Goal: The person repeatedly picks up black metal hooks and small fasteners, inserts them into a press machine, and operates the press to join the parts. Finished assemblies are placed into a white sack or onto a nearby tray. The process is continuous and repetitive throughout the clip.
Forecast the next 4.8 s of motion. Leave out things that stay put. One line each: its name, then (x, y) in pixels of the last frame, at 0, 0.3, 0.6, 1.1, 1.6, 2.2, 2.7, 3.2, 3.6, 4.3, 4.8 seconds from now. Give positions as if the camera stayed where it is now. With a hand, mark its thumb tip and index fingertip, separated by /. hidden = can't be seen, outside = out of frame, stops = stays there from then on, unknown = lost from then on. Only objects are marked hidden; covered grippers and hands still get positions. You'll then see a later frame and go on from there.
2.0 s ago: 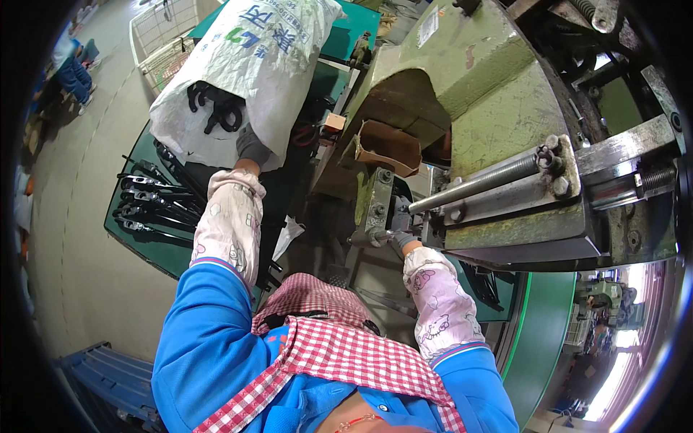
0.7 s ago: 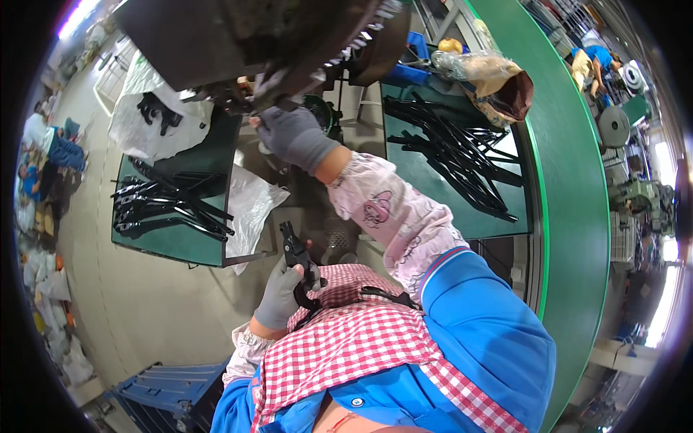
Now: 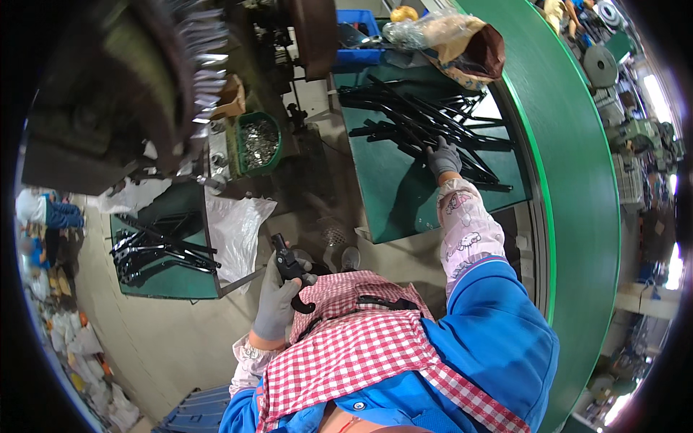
black hook handle: (290, 271) (335, 245) (348, 249) (318, 257) (294, 279) (270, 271) (238, 262) (196, 198) (203, 175) (192, 158) (201, 130)
bent black metal tube: hidden hidden (444, 172) (439, 192) (375, 199) (332, 222) (289, 223) (247, 165) (262, 150) (304, 206) (272, 200)
left hand: (302, 278)/(289, 243) (346, 262)/(336, 219) (357, 271)/(352, 225) (323, 272)/(324, 236) (304, 285)/(301, 253) (272, 282)/(266, 255) (247, 274)/(239, 252) (196, 210)/(188, 188) (202, 185)/(197, 162) (200, 170)/(182, 147) (310, 251)/(325, 247)
right hand: (427, 145)/(438, 134) (427, 145)/(441, 145) (449, 150)/(454, 152) (465, 175)/(475, 153) (390, 172)/(396, 157) (330, 234)/(319, 197) (285, 240)/(307, 209) (242, 182)/(269, 150) (252, 167)/(262, 134) (255, 165)/(274, 183) (298, 128)/(299, 120)

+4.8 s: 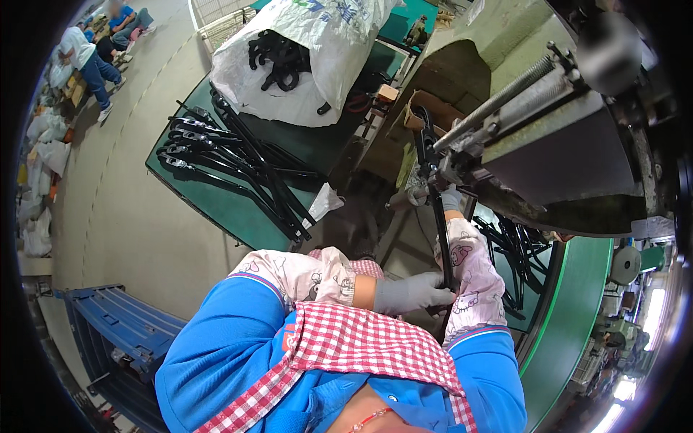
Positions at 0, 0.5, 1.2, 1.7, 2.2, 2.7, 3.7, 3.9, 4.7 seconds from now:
black hook handle: (426, 135) (223, 105) hidden hidden hidden hidden hidden hidden hidden
bent black metal tube: (443, 240) (285, 183) hidden hidden hidden hidden hidden hidden hidden
black hook handle: hidden hidden hidden hidden (308, 109) (317, 136) (404, 266) (407, 263) (433, 253)
bent black metal tube: hidden hidden hidden hidden hidden hidden (510, 282) (510, 282) (544, 281)
left hand: (457, 298)/(459, 298) (274, 151)/(284, 153) (314, 120)/(308, 104) (331, 122)/(332, 109) (307, 116)/(309, 127) (298, 174)/(316, 146) (384, 286)/(392, 272) (394, 282)/(391, 263) (418, 269)/(413, 250)
right hand: (436, 178)/(439, 172) (431, 183)/(438, 175) (443, 176)/(445, 172) (467, 146)/(468, 145) (443, 195)/(441, 190) (447, 192)/(444, 181) (430, 184)/(429, 172) (469, 229)/(478, 222) (579, 308)/(572, 306)

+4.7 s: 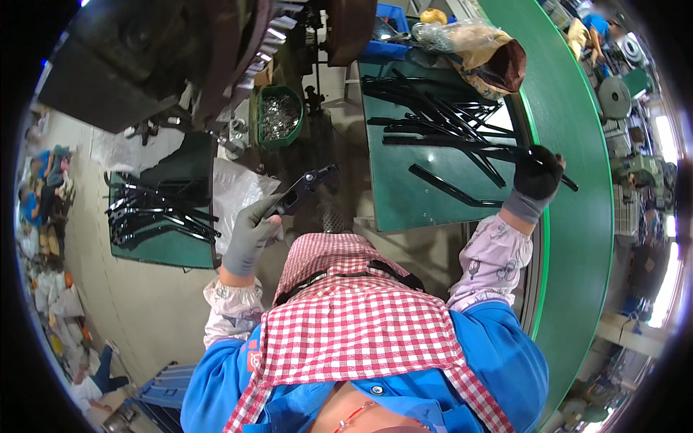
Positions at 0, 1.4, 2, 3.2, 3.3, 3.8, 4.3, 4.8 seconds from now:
black hook handle: (299, 191) (257, 230) (234, 225) (218, 135) (220, 136) (217, 123) (209, 107) (109, 183)
bent black metal tube: (485, 146) (397, 163) (303, 193) (241, 127) (249, 127) (312, 203) (285, 184) (168, 210)
left hand: (279, 216)/(284, 198) (245, 250)/(246, 222) (226, 249)/(226, 216) (214, 149)/(205, 133) (216, 153)/(207, 137) (219, 146)/(205, 123) (321, 226)/(330, 232) (150, 197)/(159, 202)
right hand: (562, 158)/(550, 160) (474, 146)/(458, 146) (311, 198)/(317, 174) (256, 136)/(263, 107) (258, 137)/(270, 112) (279, 135)/(294, 141) (303, 116)/(308, 112) (305, 123)/(308, 118)

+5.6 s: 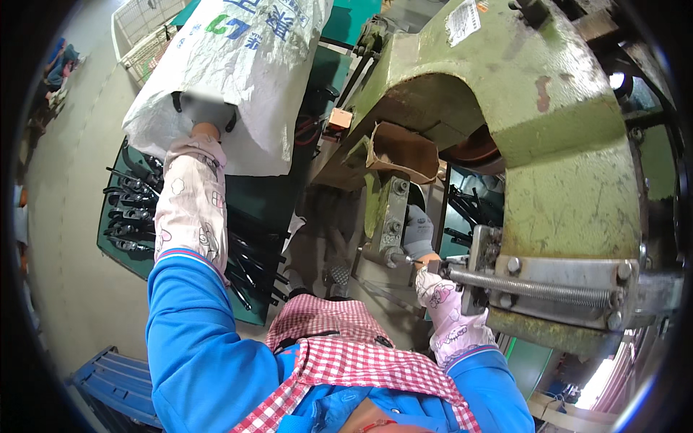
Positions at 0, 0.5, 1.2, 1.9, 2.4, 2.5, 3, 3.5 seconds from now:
black hook handle: hidden (195, 142) (374, 370) (375, 338) (400, 323) (398, 324) (374, 296) (396, 241)
bent black metal tube: hidden hidden (496, 314) (488, 305) (485, 345) (477, 352) (433, 338) (475, 312)
left hand: (224, 101)/(217, 91) (197, 178)/(197, 168) (361, 376)/(368, 366) (382, 351)/(378, 329) (395, 336)/(407, 311) (393, 339)/(404, 313) (361, 302)/(376, 280) (380, 252)/(392, 236)
right hand: (402, 216)/(400, 208) (396, 219)/(395, 207) (377, 234)/(381, 215) (451, 273)/(462, 263) (449, 324)/(452, 306) (439, 334)/(442, 312) (393, 308)/(408, 286) (410, 260)/(405, 235)

